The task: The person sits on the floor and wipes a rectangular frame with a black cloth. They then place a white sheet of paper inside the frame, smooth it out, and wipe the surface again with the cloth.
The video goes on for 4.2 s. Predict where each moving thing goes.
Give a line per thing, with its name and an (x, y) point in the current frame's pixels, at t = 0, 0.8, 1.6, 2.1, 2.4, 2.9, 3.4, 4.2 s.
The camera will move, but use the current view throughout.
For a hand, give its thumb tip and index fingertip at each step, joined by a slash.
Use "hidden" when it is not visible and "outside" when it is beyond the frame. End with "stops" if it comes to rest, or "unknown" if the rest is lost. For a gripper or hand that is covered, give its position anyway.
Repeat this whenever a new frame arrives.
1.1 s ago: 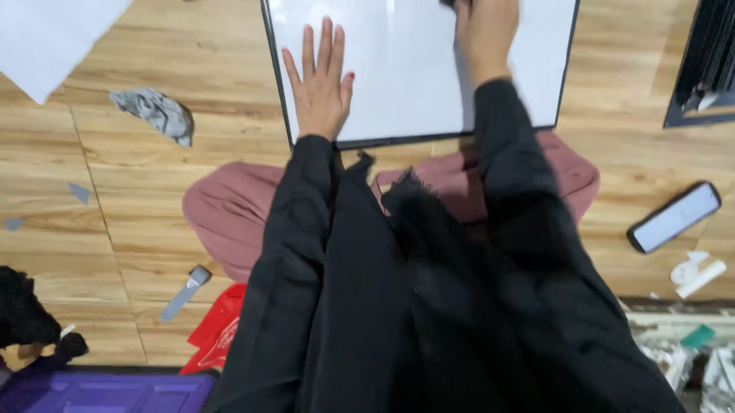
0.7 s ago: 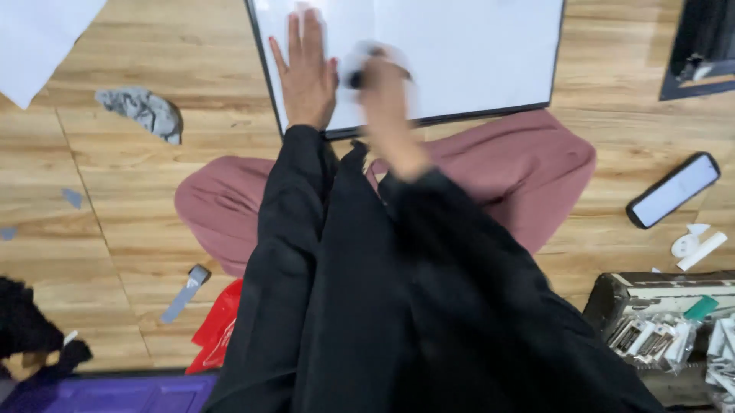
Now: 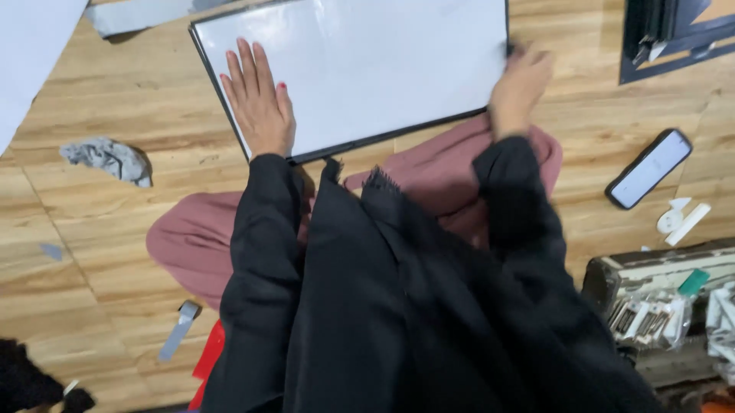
black cloth: (514, 50) (533, 10) (496, 27) (490, 11) (530, 117) (295, 67) (250, 135) (569, 89)
left hand: (278, 78)/(255, 40) (277, 80)/(254, 41) (477, 86)/(475, 32) (479, 87)/(475, 34) (479, 88)/(472, 35) (400, 115)/(392, 76) (418, 126)/(407, 82) (419, 111)/(403, 72)
right hand: (514, 64)/(519, 53) (532, 16)/(543, 6) (507, 52)/(503, 52) (501, 31)/(505, 30) (531, 117)/(529, 111) (286, 88)/(283, 78) (241, 162)/(244, 164) (572, 68)/(579, 66)

